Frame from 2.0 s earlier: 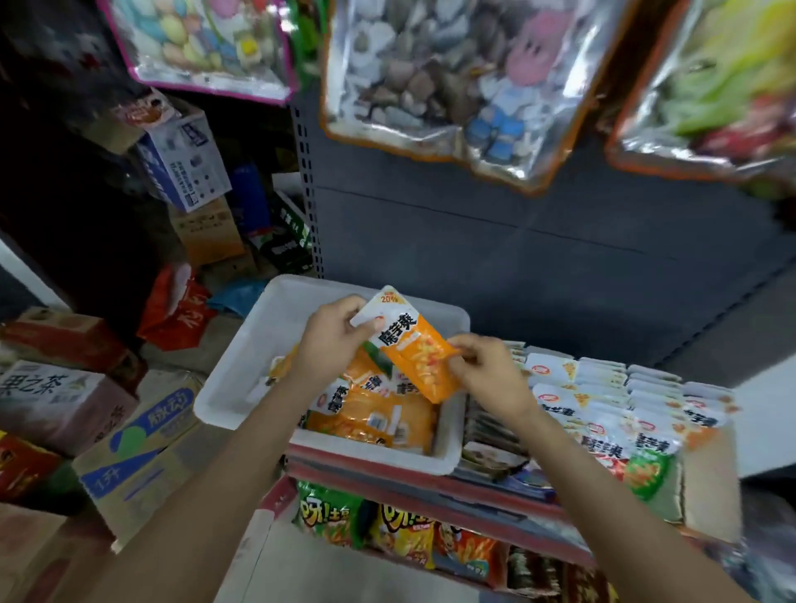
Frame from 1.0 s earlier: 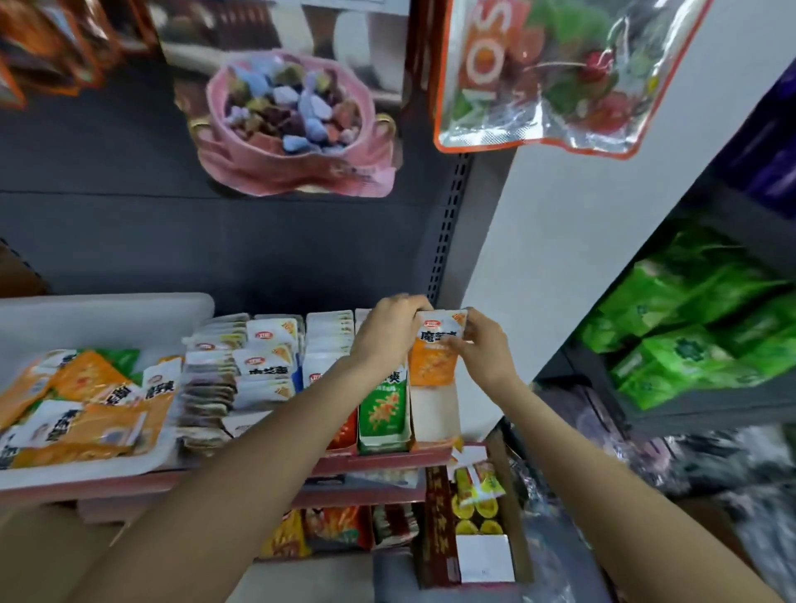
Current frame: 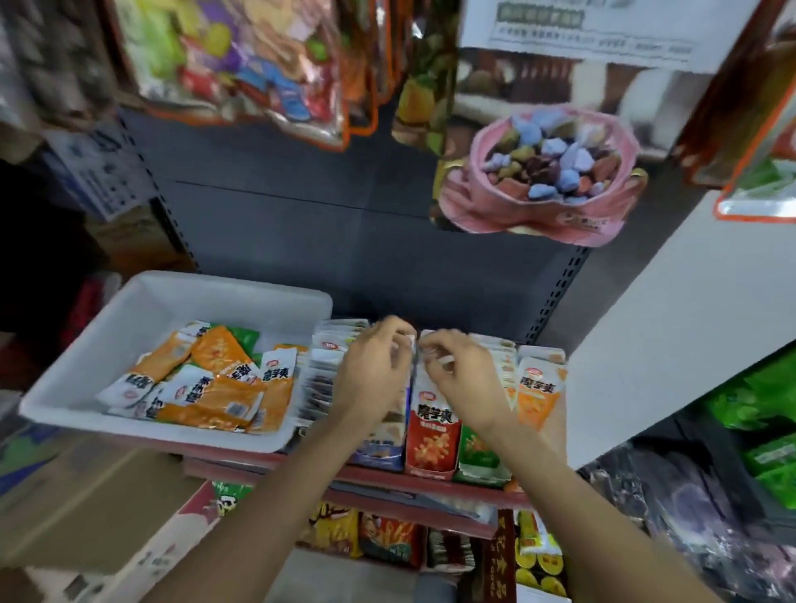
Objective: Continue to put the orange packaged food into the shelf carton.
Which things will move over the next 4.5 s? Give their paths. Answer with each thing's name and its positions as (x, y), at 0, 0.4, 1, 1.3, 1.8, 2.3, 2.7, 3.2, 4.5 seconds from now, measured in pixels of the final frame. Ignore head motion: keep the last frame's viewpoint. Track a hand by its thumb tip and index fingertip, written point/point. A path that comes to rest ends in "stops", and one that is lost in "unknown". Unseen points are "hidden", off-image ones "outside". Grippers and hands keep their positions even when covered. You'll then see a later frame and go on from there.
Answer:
orange snack packet: (214, 395) (214, 395) (190, 396) (190, 355) (311, 309) (548, 350) (552, 381) (541, 396) (521, 387)
orange snack packet: (275, 385) (275, 385) (275, 385) (275, 385) (275, 385) (275, 385) (275, 385) (275, 385) (273, 369)
right hand: (430, 356)/(417, 343) (222, 385)/(226, 366) (215, 402)/(215, 391) (222, 370)/(219, 381) (328, 321)/(323, 304) (555, 361)/(561, 352) (566, 378)/(571, 362) (564, 371)/(552, 361) (252, 385)/(267, 358)

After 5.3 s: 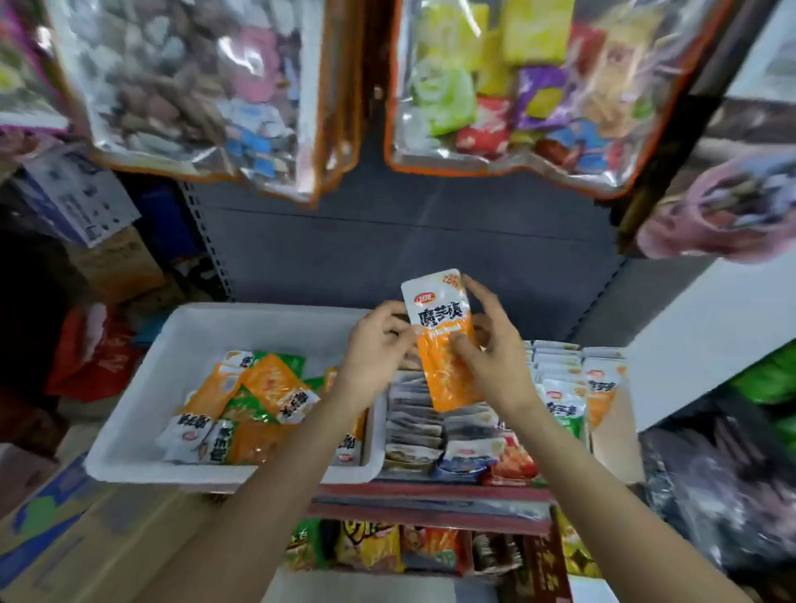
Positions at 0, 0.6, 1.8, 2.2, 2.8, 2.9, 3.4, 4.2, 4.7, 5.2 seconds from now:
orange snack packet: (444, 339) (645, 391) (606, 406) stops
orange snack packet: hidden (344, 394) (344, 394) (344, 394) (344, 394) (344, 394) (344, 394) (327, 400) (356, 363) (590, 350)
left hand: (418, 329)/(416, 316) (620, 371)/(634, 332) (387, 367)/(388, 357) unknown
right hand: (458, 338)/(460, 276) (660, 386)/(667, 339) (447, 376)/(431, 370) unknown

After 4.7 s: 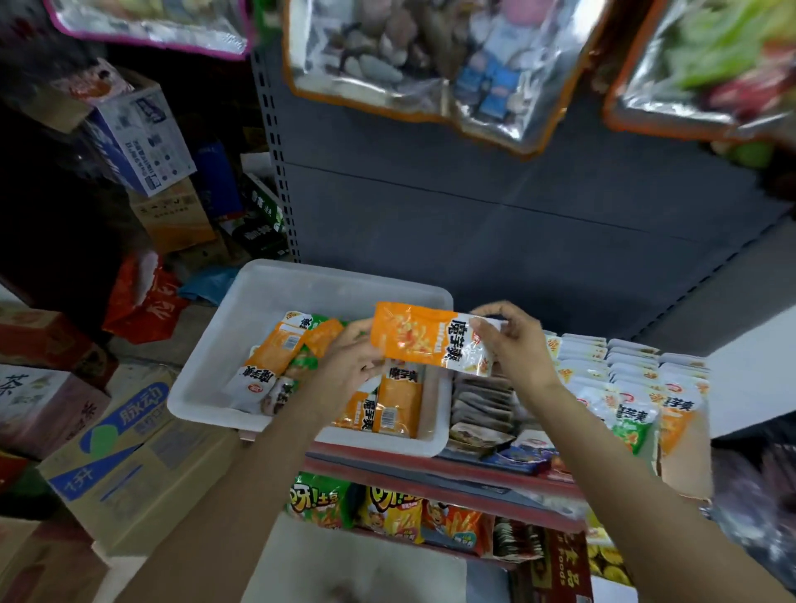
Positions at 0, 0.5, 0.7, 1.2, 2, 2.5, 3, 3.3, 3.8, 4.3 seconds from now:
orange snack packet: (433, 338) (687, 355) (754, 381) (697, 424) (684, 429) stops
orange snack packet: (399, 398) (399, 398) (399, 398) (399, 398) (399, 398) (399, 398) (377, 364) (362, 371) (503, 343) (738, 381)
left hand: (391, 351)/(389, 325) (625, 379)/(606, 343) (675, 415)/(675, 352) (631, 422)/(656, 357) (557, 355)/(554, 337) unknown
right hand: (470, 317)/(470, 315) (746, 346)/(750, 341) outside (717, 395)/(706, 390) (603, 353)/(584, 340) (377, 384)/(386, 343) (369, 382)/(374, 355) (374, 367)/(361, 354) (512, 339)/(532, 278) (743, 368)/(753, 361)

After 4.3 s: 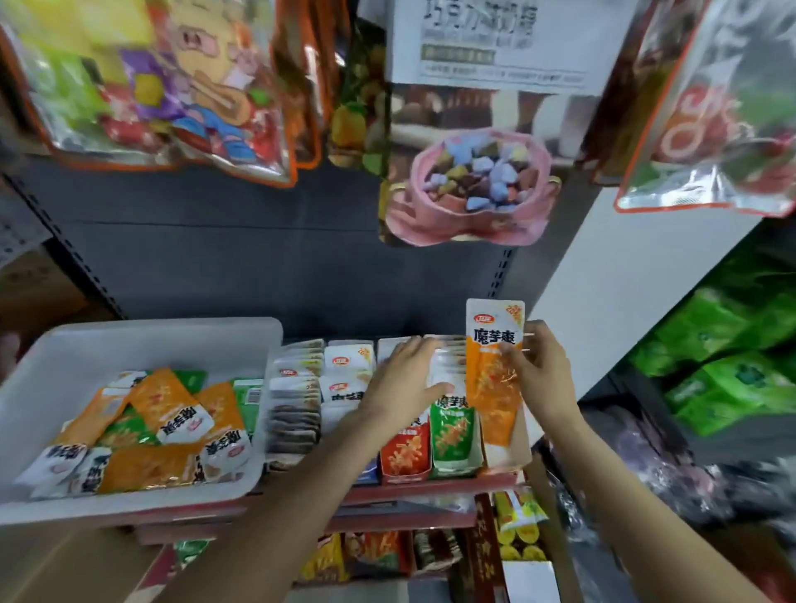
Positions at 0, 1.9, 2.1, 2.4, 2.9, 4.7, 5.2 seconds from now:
orange snack packet: (494, 354) (486, 405) (486, 405) (486, 405) (486, 405) hidden hidden
orange snack packet: (223, 429) (223, 429) (214, 411) (212, 413) (225, 373) (505, 408) (505, 408)
right hand: (502, 341)/(508, 333) (181, 457)/(187, 415) (207, 455)/(206, 401) (220, 427)/(219, 387) (206, 341)/(211, 344) (397, 356)/(383, 341) (185, 443)/(185, 416)

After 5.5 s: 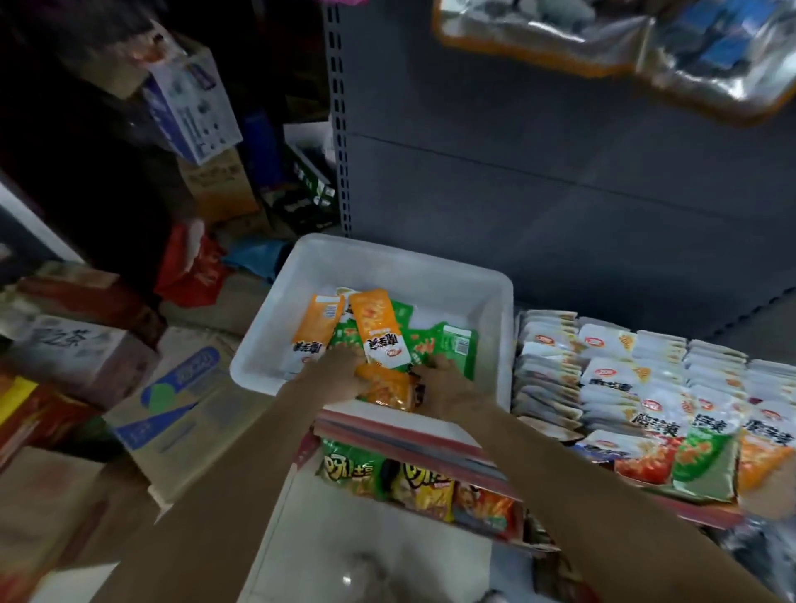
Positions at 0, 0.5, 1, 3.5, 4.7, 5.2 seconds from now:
orange snack packet: (388, 388) (391, 365) (507, 324) (769, 462) (769, 462) hidden
orange snack packet: hidden (385, 392) (385, 392) (383, 387) (726, 353) (782, 454)
right hand: (416, 404)/(414, 367) (412, 370)/(424, 369) (550, 304)/(547, 309) (412, 387)/(412, 379) outside outside

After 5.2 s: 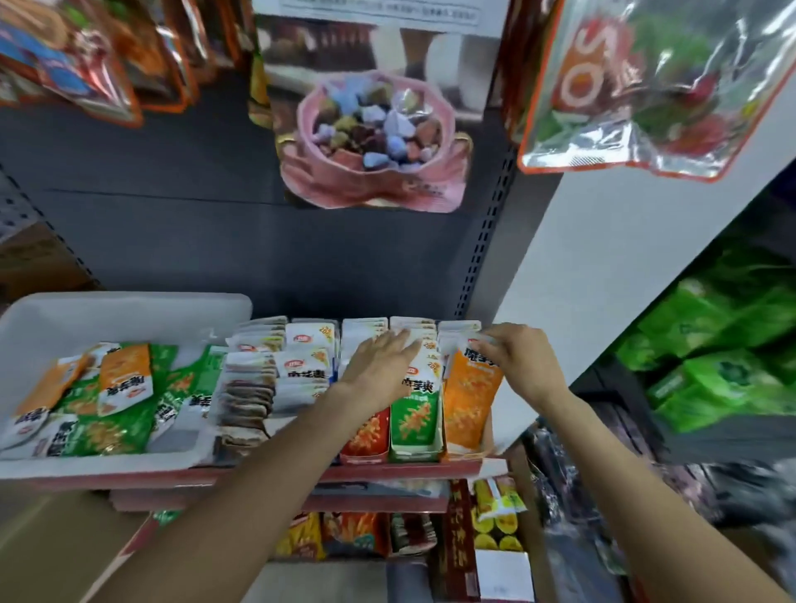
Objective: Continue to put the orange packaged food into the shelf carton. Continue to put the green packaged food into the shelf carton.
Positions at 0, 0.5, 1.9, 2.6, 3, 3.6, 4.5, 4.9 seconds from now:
orange snack packet: (124, 378) (124, 378) (98, 371) (227, 326) (438, 337) (470, 410) (413, 405) hidden
left hand: (406, 381)/(420, 329) (411, 372)/(420, 329) (74, 402)/(92, 362) (219, 335)/(218, 321) (390, 358)/(387, 314) (404, 381)/(422, 334) (95, 361)/(104, 352) (32, 412)/(26, 391)
right hand: (470, 341)/(475, 356) (464, 375)/(460, 358) (129, 372)/(126, 373) (258, 295)/(278, 318) (466, 309)/(480, 334) (473, 369)/(472, 361) (163, 357)/(157, 339) (75, 423)/(96, 381)

